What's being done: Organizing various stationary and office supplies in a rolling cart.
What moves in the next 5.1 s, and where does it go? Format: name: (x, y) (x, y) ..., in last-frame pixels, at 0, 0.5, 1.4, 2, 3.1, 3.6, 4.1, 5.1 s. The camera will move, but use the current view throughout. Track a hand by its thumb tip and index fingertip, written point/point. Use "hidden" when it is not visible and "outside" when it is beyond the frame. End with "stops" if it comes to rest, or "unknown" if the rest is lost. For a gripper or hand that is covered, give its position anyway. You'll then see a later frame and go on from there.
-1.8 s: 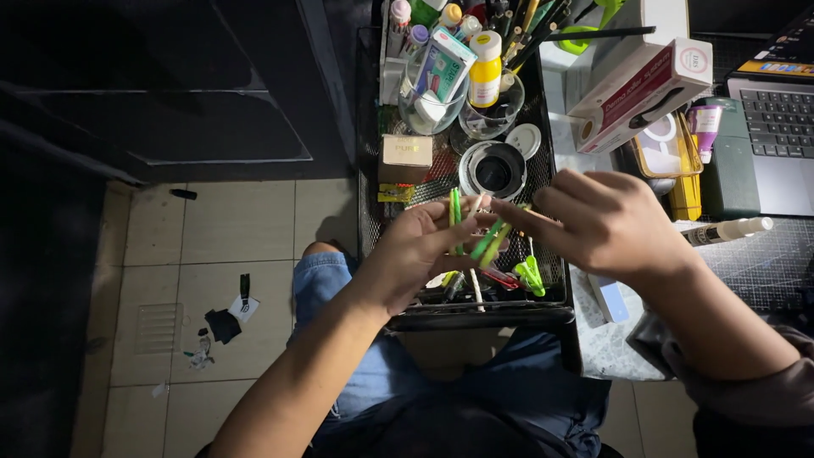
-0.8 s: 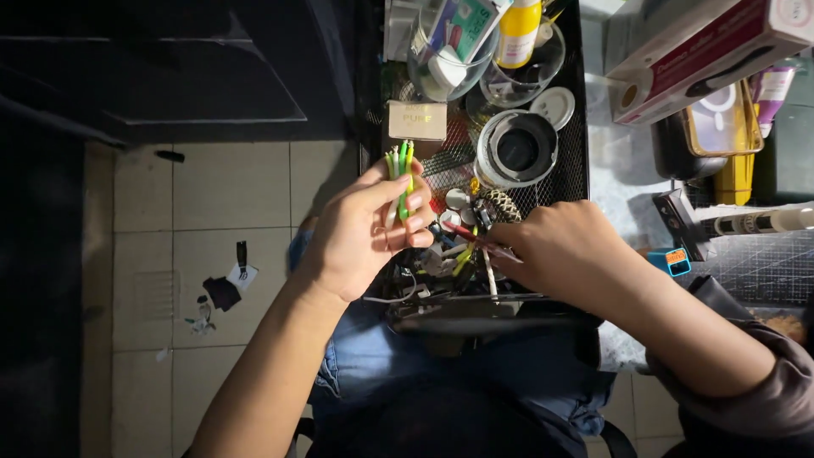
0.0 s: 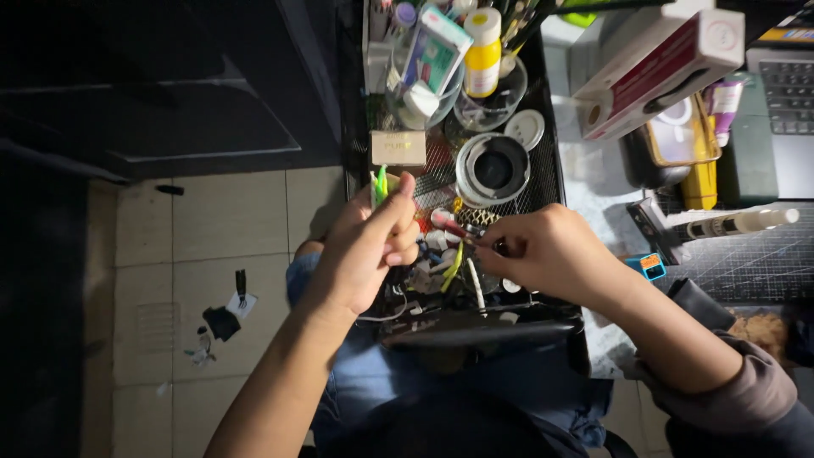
bunch of green and yellow ties: (379, 188) (420, 182) (422, 191) (429, 202) (433, 199) (470, 235) (417, 208) (419, 227)
red pen-like tool: (468, 237) (502, 210) outside outside hidden hidden hidden hidden
green plastic clip: (532, 275) (532, 275) (532, 275) (532, 275) (532, 275) (532, 273) (546, 225) (539, 145)
left hand: (407, 184)/(402, 208) (471, 185)/(482, 182) (469, 190)/(477, 189) (479, 198)/(479, 203) (481, 200)/(479, 199) (473, 243)/(470, 224) (437, 219)/(427, 198) (432, 231)/(428, 198)
right hand: (486, 257)/(491, 246) (529, 222)/(510, 212) outside outside unknown

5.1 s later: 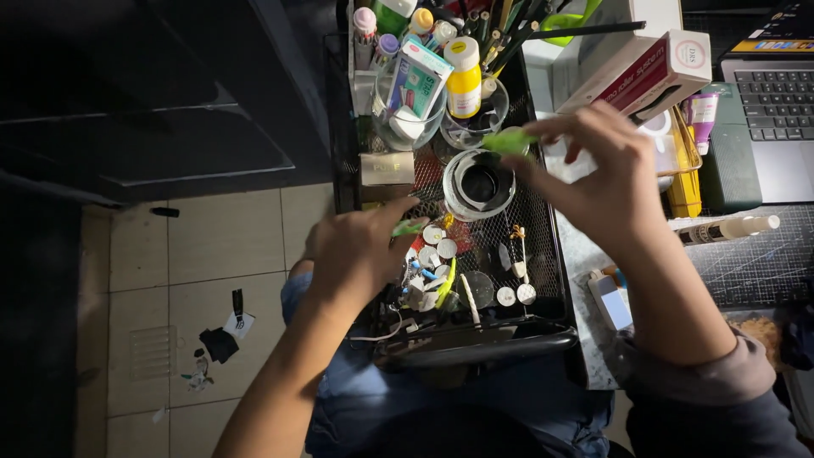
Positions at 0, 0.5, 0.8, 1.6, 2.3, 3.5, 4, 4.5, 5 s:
bunch of green and yellow ties: (408, 229) (424, 250) (452, 274) (414, 210) (432, 220) (373, 222) (384, 215) (438, 233) (443, 236)
green plastic clip: (507, 141) (474, 91) (463, 119) stops
yellow tie strip: (446, 282) (446, 282) (450, 270) (461, 233) (443, 223) hidden hidden hidden hidden
white tie strip: (469, 299) (469, 299) (469, 299) (477, 251) (454, 232) hidden hidden hidden hidden
small black stick-shaped gadget: hidden hidden hidden hidden hidden hidden (503, 234) (497, 250) (502, 245)
left hand: (421, 232)/(415, 200) (441, 256)/(431, 233) (449, 283)/(428, 274) (454, 222)/(458, 226) (433, 189)/(458, 198) (394, 216)/(397, 242) (415, 219)/(413, 233) (489, 244)/(496, 239) (496, 248)/(497, 236)
right hand: (512, 167)/(527, 136) (467, 117)/(474, 63) (479, 251)/(495, 236) (480, 247)/(488, 246) (445, 202)/(449, 200) (462, 291)/(449, 265) (522, 246)/(511, 237) (512, 262)/(495, 262) (511, 270)/(516, 221)

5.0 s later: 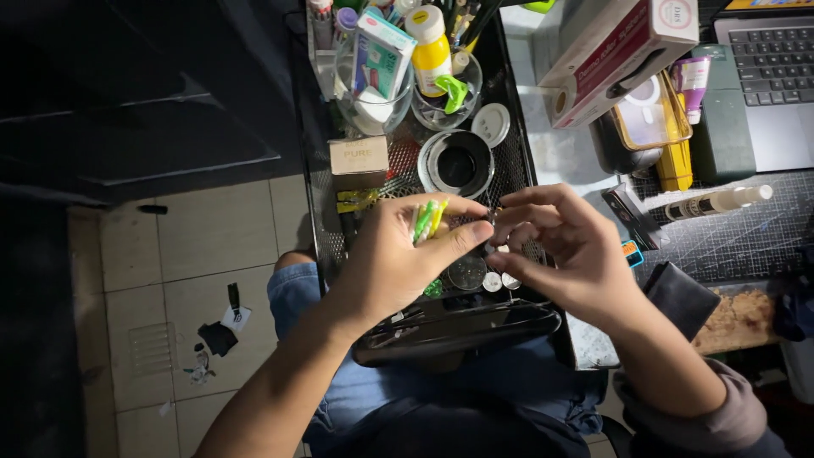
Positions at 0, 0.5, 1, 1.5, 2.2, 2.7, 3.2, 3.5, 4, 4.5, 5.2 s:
bunch of green and yellow ties: (429, 220) (413, 230) (400, 220) (384, 223) (391, 235) (416, 223) (423, 228) (422, 231) (346, 264) (320, 232) (348, 210)
small black stick-shaped gadget: (492, 229) (581, 220) (616, 268) (636, 275) hidden hidden hidden hidden hidden hidden hidden
clear round glass disc: (466, 272) (466, 272) (466, 272) (466, 272) (458, 275) (490, 216) (494, 229) (501, 230) (611, 194) (577, 211) (459, 164)
left hand: (484, 233)/(487, 220) (468, 243)/(469, 227) (455, 232)/(458, 218) (442, 233)/(442, 217) (440, 246)/(440, 232) (464, 231)/(458, 233) (467, 231)/(462, 224) (463, 232)/(460, 225) (397, 257)/(395, 250) (372, 212)/(380, 211) (390, 195)/(401, 194)
right hand: (502, 256)/(508, 203) (576, 237)/(582, 207) (610, 275)/(628, 255) (660, 306)/(700, 278) (475, 285)/(458, 260) (517, 208)/(509, 217) (512, 232)/(502, 230) (521, 235)/(509, 230) (628, 197)/(613, 200) (609, 210)/(593, 198) (482, 161)/(487, 140)

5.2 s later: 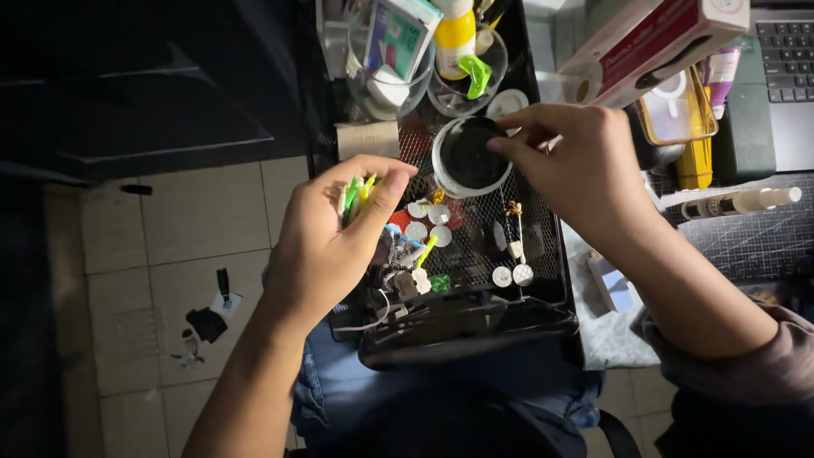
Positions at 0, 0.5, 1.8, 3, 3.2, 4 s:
bunch of green and yellow ties: (356, 197) (382, 203) (377, 220) (393, 226) (399, 224) (398, 236)
dark flat oval piece: (499, 235) hidden (463, 203) (459, 208) (455, 210) (391, 62)
small white cap piece: (515, 249) (515, 249) (515, 249) (466, 212) (461, 208) hidden
left hand: (403, 181)/(413, 180) (431, 193)/(431, 196) (458, 220)/(445, 205) (457, 223)/(458, 207) (455, 223)/(458, 210) (450, 240)/(453, 209)
right hand: (499, 144)/(505, 122) (496, 242)/(512, 223) (530, 229)/(537, 210) (486, 228)/(484, 203) (474, 232)/(473, 203) (406, 73)/(392, 35)

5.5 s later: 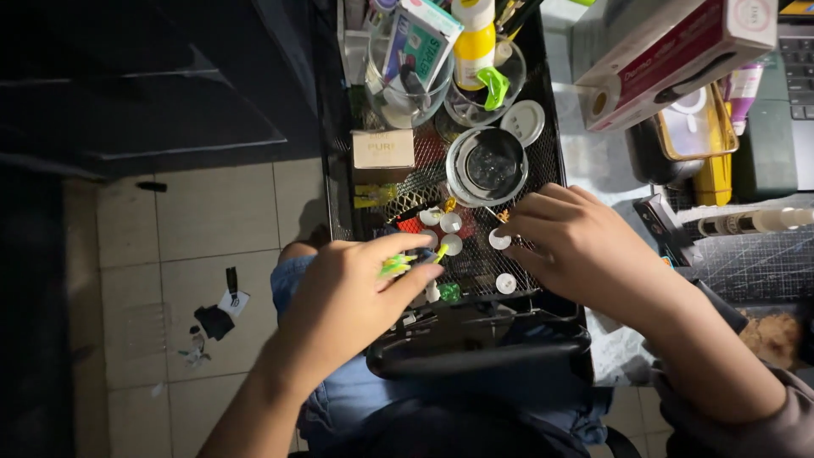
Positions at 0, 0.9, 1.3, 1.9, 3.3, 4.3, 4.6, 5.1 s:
bunch of green and yellow ties: (396, 266) (422, 278) (413, 275) (432, 259) (429, 244) (432, 235) (430, 233) (420, 223)
silver coin: (505, 282) (501, 268) hidden hidden hidden (501, 249) (482, 253) hidden
silver coin: (500, 238) (499, 247) (494, 246) (487, 245) hidden (499, 248) (480, 253) hidden
white cotton swab: hidden (492, 233) (475, 239) stops
left hand: (436, 271)/(427, 239) (408, 281)/(407, 271) (390, 275)/(392, 274) (413, 257)/(411, 259) (405, 242)/(406, 244) (444, 244)/(438, 226) (442, 252)/(424, 238) (400, 224)/(402, 221)
right hand: (511, 262)/(503, 233) (510, 285)/(489, 248) (513, 281)/(505, 262) (496, 257)/(502, 244) (492, 263)/(490, 240) (501, 260)/(499, 238) (480, 265)/(474, 246) (442, 266)/(438, 248)

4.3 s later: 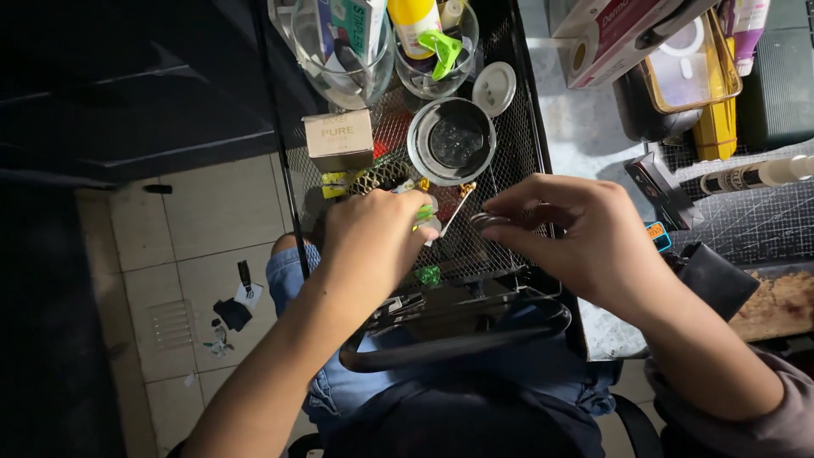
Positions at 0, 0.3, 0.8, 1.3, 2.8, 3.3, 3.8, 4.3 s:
bunch of green and yellow ties: (424, 214) (423, 212) (415, 204) (412, 202) (419, 207) (425, 209) (426, 214) (394, 222)
silver coin: (483, 221) (467, 227) hidden hidden hidden hidden (517, 208) (676, 211)
silver coin: (483, 221) (467, 227) hidden hidden hidden hidden (517, 208) (676, 211)
silver coin: (433, 206) (433, 206) (435, 209) (429, 220) (429, 225) (443, 226) (525, 212) (688, 211)
silver coin: (432, 228) (432, 228) (435, 235) hidden hidden hidden (527, 213) (691, 211)
silver coin: hidden hidden hidden hidden hidden hidden (517, 208) (676, 211)
silver coin: hidden hidden hidden hidden hidden hidden (516, 208) (674, 211)
left hand: (436, 222)/(430, 205) (437, 231)/(418, 217) (394, 206)/(397, 202) (418, 208)/(402, 196) (435, 229)/(409, 214) (431, 227)/(429, 209) (473, 236)/(461, 200) (446, 237)/(433, 212)
right hand: (492, 235)/(490, 212) (473, 241)/(466, 222) (436, 245)/(432, 227) (441, 256)/(438, 243) (449, 247)/(438, 207) (452, 238)/(445, 215) (511, 221)/(509, 198) (657, 221)/(661, 204)

